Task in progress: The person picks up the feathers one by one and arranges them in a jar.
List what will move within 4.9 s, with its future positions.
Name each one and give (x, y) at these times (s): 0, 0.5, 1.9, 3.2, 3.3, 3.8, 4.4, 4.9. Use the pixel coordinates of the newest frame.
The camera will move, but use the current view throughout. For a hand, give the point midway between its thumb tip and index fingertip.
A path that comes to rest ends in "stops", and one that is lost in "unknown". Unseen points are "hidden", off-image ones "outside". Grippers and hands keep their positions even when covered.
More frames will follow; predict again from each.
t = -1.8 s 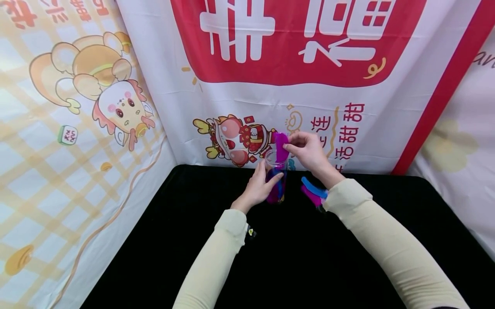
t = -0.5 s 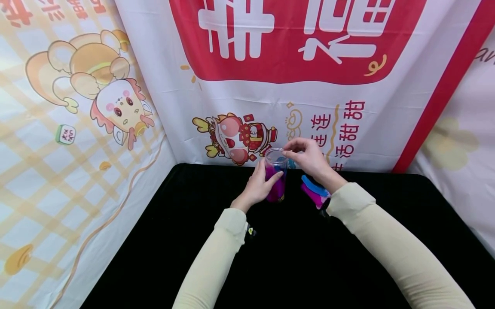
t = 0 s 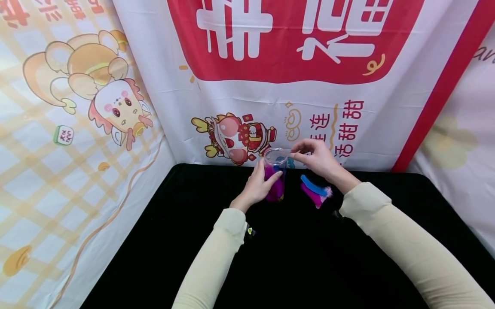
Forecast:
right hand: (287, 153) (296, 158) (321, 179) (324, 188) (323, 189) (323, 189) (326, 188) (329, 185)

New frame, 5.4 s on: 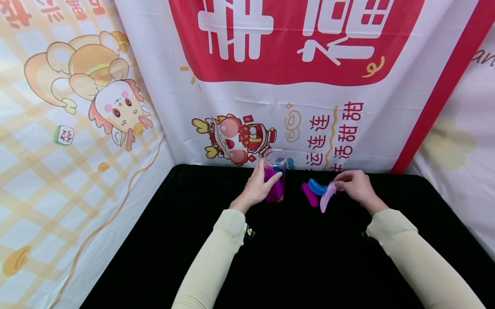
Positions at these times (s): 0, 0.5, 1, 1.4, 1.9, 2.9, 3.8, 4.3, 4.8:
light pink feather: (327, 197) (336, 201) (335, 205) (336, 205) (335, 204) (340, 203) (333, 186) (327, 178) (323, 174)
right hand: (330, 182) (338, 186) (336, 191) (336, 191) (331, 197) (335, 195) (329, 176) (324, 169) (319, 165)

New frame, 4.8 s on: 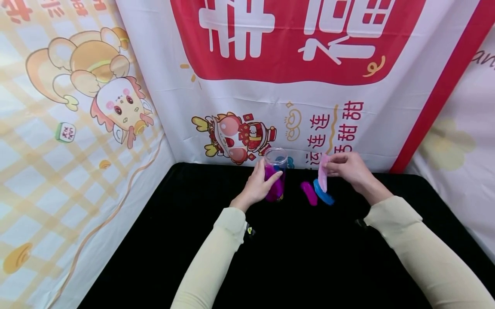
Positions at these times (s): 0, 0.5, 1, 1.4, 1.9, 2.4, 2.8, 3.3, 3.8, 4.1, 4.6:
light pink feather: (323, 173) (318, 167) (313, 162) (308, 159) (305, 156) (300, 154) (295, 149) (288, 142) (283, 143) (282, 148) (279, 154)
right hand: (319, 164) (314, 159) (309, 154) (305, 151) (302, 148) (298, 145) (293, 141) (288, 134) (282, 135) (280, 140) (276, 148)

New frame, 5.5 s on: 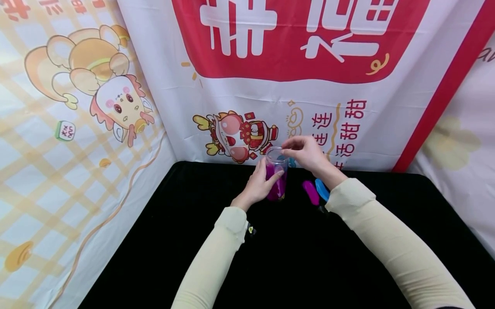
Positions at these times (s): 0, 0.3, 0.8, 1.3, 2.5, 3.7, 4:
right hand: (277, 149) (281, 150) (295, 158) (306, 170) (319, 180) (318, 194) (318, 195)

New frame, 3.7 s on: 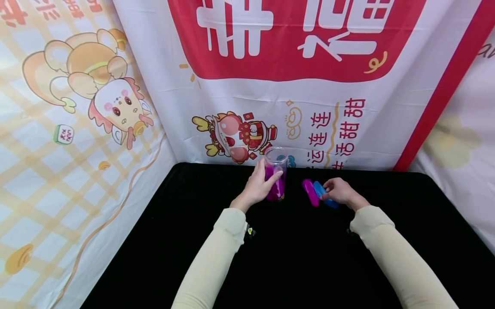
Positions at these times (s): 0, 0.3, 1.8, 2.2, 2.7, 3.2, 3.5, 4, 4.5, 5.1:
blue feather: (324, 195) (325, 195) (325, 194) (324, 195) (325, 195) (327, 193) (328, 189) (326, 184) (324, 179) (322, 172)
right hand: (317, 194) (318, 194) (319, 188) (320, 187) (320, 187) (323, 186) (326, 183) (324, 176) (322, 171) (320, 164)

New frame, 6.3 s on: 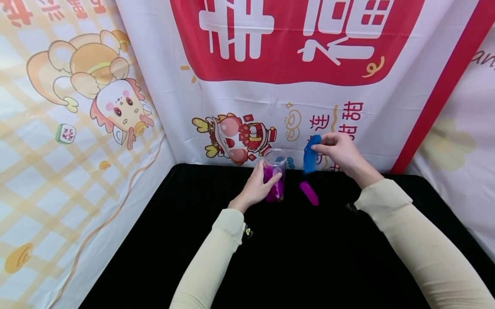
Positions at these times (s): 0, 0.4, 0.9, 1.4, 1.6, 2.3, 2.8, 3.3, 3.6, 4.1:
blue feather: (310, 154) (305, 147) (301, 140) (296, 135) (294, 134) (283, 137) (280, 146) (278, 182) stops
right hand: (309, 147) (303, 140) (299, 133) (294, 129) (293, 127) (283, 130) (278, 138) (275, 147) (275, 148) (281, 148)

